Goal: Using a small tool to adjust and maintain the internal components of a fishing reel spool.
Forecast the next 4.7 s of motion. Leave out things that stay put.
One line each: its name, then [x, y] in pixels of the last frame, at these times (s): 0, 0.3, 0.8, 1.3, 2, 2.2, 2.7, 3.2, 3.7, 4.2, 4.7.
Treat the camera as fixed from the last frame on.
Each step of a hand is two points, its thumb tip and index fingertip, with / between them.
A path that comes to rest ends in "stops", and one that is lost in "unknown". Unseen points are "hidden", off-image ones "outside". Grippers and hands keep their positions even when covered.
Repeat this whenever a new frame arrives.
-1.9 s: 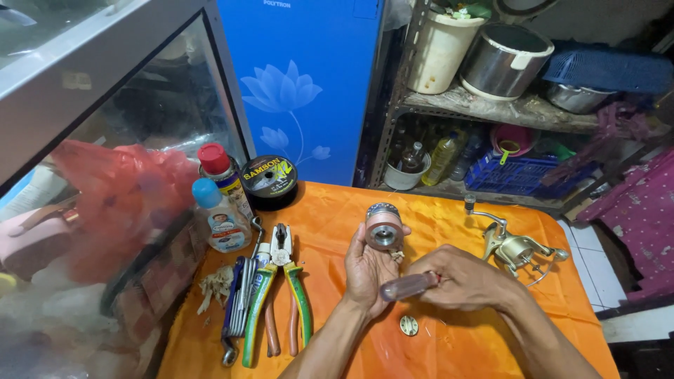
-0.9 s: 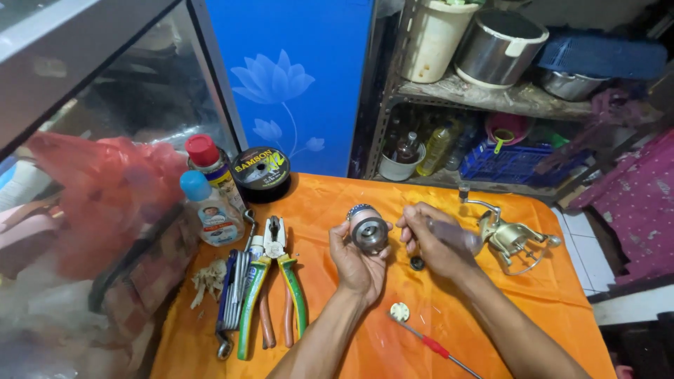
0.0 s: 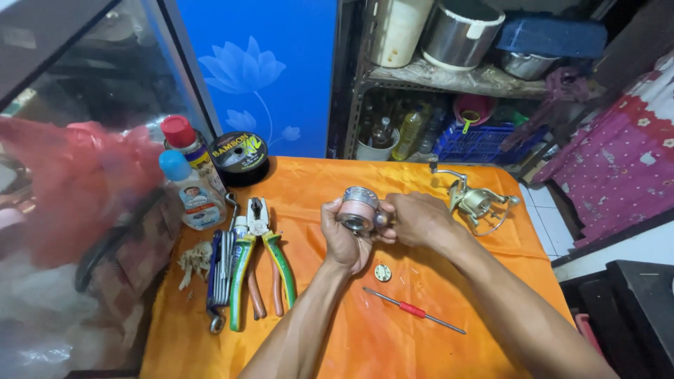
silver reel spool with pink line: [358, 210] [352, 207] [346, 202] [360, 204] [359, 205] [366, 202] [360, 203] [357, 206] [356, 209] [378, 215] [377, 215]
screwdriver shaft with red grip: [413, 310] [413, 310] [413, 310] [413, 310] [414, 310] [420, 295] [421, 226] [404, 272] [420, 277] [436, 247] [422, 247]
translucent screwdriver handle: [382, 219] [373, 212] [384, 210] [196, 290] [204, 293] stops
left hand: [338, 198]/[387, 203] [331, 196]/[380, 197] [325, 195]/[361, 196] [344, 196]/[376, 199] [339, 195]/[365, 194] [344, 196]/[365, 191] [342, 199]/[381, 192] [335, 200]/[373, 196] [335, 202]/[374, 198] [354, 207]/[370, 226] [359, 207]/[384, 206]
right hand: [394, 225]/[390, 223] [406, 235]/[399, 206] [387, 232]/[384, 207] [209, 254]/[203, 258] [398, 311]/[402, 307] [408, 298]/[409, 293] [418, 226]/[411, 210] [393, 260]/[382, 256] [405, 269]/[394, 263] [419, 242]/[417, 229] [409, 242]/[407, 229]

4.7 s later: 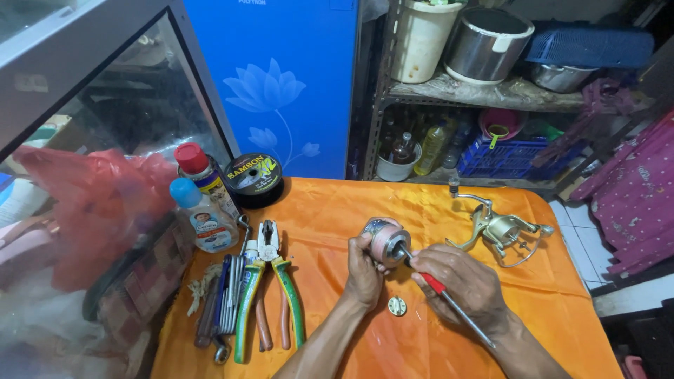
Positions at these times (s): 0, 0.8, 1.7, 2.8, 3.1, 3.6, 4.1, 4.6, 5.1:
silver reel spool with pink line: [386, 241] [385, 243] [387, 238] [367, 242] [360, 240] [383, 254] [382, 251] [387, 255] [388, 248]
screwdriver shaft with red grip: [433, 282] [440, 273] [459, 275] [400, 319] [404, 319] [449, 304] [468, 288] [444, 308] [458, 273]
left hand: [367, 232]/[394, 232] [366, 234]/[394, 231] [366, 223]/[408, 241] [340, 226]/[376, 241] [335, 224]/[377, 237] [362, 233]/[397, 246] [358, 231]/[394, 243] [366, 238]/[399, 244] [363, 231]/[399, 239]
right hand: [417, 276]/[415, 262] [420, 268]/[421, 261] [437, 269]/[435, 256] [386, 305]/[376, 296] [390, 310]/[378, 301] [426, 295]/[424, 283] [445, 282]/[441, 272] [415, 296]/[421, 287] [439, 262]/[425, 254]

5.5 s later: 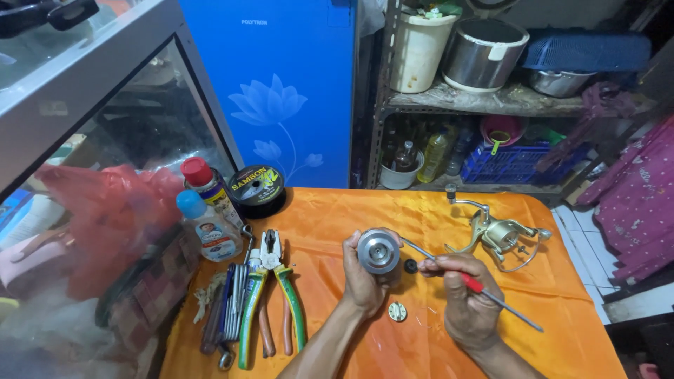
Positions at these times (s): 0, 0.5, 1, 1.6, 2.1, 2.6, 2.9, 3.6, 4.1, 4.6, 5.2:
silver reel spool with pink line: [378, 252] [388, 252] [392, 255] [400, 258] [381, 250] [382, 250] [381, 250] [377, 251] [371, 249] [391, 259] [382, 248]
screwdriver shaft with red grip: [471, 282] [441, 289] [441, 290] [464, 275] [478, 285] [457, 297] [452, 296] [438, 296] [468, 261] [445, 297] [434, 296]
left hand: [358, 231]/[397, 249] [367, 227]/[403, 260] [375, 228]/[406, 257] [381, 234]/[410, 255] [358, 227]/[384, 253] [360, 227]/[385, 250] [361, 229]/[386, 242] [366, 238]/[372, 245] [348, 229]/[388, 248] [393, 257]/[388, 240] [366, 244]/[380, 238]
right hand: [451, 274]/[441, 263] [420, 283]/[413, 274] [418, 281]/[413, 271] [442, 264]/[434, 271] [459, 278]/[448, 263] [433, 287]/[432, 277] [430, 283]/[427, 279] [414, 289]/[401, 283] [498, 246]/[453, 253] [412, 289]/[431, 300] [396, 297]/[407, 251]

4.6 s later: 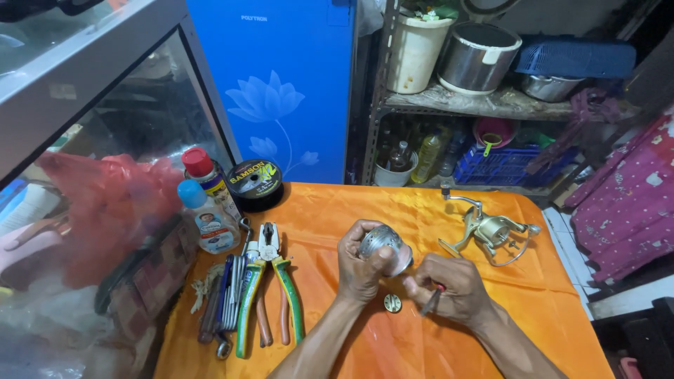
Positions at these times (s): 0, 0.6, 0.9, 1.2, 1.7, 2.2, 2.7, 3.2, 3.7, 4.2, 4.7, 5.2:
silver reel spool with pink line: [386, 251] [378, 240] [371, 241] [377, 244] [375, 242] [383, 243] [388, 250] [365, 237] [372, 244] [375, 244] [367, 237] [363, 242]
screwdriver shaft with red grip: [438, 287] [428, 287] [467, 297] [461, 274] [450, 271] [439, 286] [437, 286] [456, 257] [443, 284] [434, 293] [441, 257] [436, 284]
left hand: [389, 248]/[384, 233] [362, 236]/[375, 231] [344, 223]/[380, 238] [353, 223]/[397, 244] [350, 221]/[385, 236] [360, 224]/[385, 241] [379, 231]/[376, 250] [341, 220]/[366, 251] [349, 222]/[382, 238] [358, 226]/[377, 238] [337, 224]/[374, 229] [343, 219]/[382, 243]
right hand: [406, 280]/[425, 291] [390, 289]/[402, 244] [450, 272]/[422, 250] [505, 274]/[441, 254] [431, 271]/[426, 262] [426, 273]/[412, 271] [423, 278]/[412, 283] [437, 259]/[435, 239] [417, 271]/[414, 267] [407, 281]/[407, 270] [447, 238]/[425, 246] [420, 280]/[419, 262]

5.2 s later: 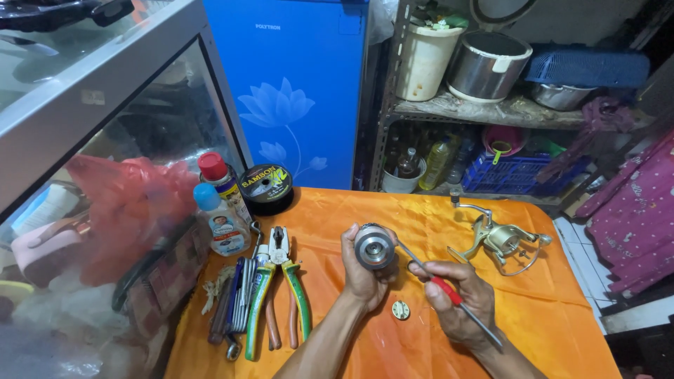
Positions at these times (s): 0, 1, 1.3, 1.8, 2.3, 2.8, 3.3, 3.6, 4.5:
silver reel spool with pink line: [374, 246] [392, 251] [394, 248] [401, 253] [399, 254] [396, 246] stops
screwdriver shaft with red grip: [447, 291] [442, 295] [444, 271] [444, 285] [451, 290] [450, 278] [441, 283] [449, 284] [445, 289]
left hand: [355, 224]/[393, 248] [372, 228]/[400, 246] [369, 228]/[393, 246] [381, 228]/[406, 255] [373, 232]/[394, 256] [375, 228]/[389, 256] [373, 227]/[383, 252] [374, 228]/[383, 258] [368, 224]/[396, 257]
right hand: [430, 286]/[430, 268] [419, 284]/[412, 277] [422, 271]/[417, 258] [421, 271]/[431, 271] [424, 274]/[426, 285] [423, 267]/[425, 277] [419, 268]/[422, 266] [420, 269]/[421, 280] [419, 268]/[412, 250]

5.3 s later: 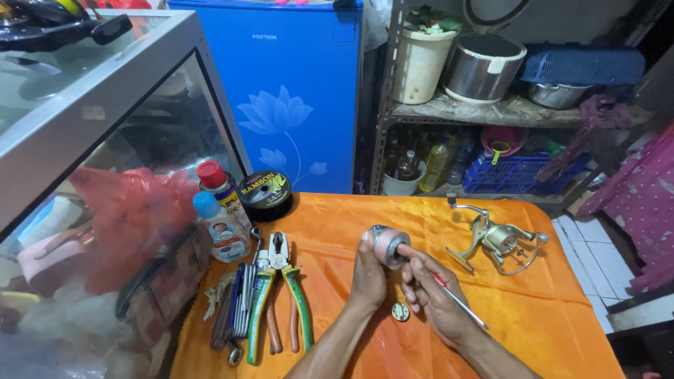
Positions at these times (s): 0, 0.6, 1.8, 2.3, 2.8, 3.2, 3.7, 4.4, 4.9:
silver reel spool with pink line: [390, 246] [374, 240] [406, 251] [399, 251] [374, 242] [390, 248] [404, 257] stops
screwdriver shaft with red grip: [439, 280] [454, 288] [451, 264] [477, 259] [398, 324] [455, 282] [444, 280] [478, 270] [460, 276]
left hand: [360, 234]/[394, 251] [367, 232]/[399, 248] [388, 234]/[403, 277] [383, 232]/[412, 267] [362, 235]/[397, 253] [368, 233]/[390, 268] [381, 236]/[402, 275] [376, 233]/[400, 263] [381, 235]/[414, 261]
right hand: [415, 263]/[399, 247] [421, 275]/[425, 261] [427, 257]/[433, 248] [447, 250]/[452, 248] [395, 314]/[378, 302] [424, 270]/[432, 267] [420, 266]/[424, 261] [447, 259]/[462, 250] [430, 264]/[440, 259]

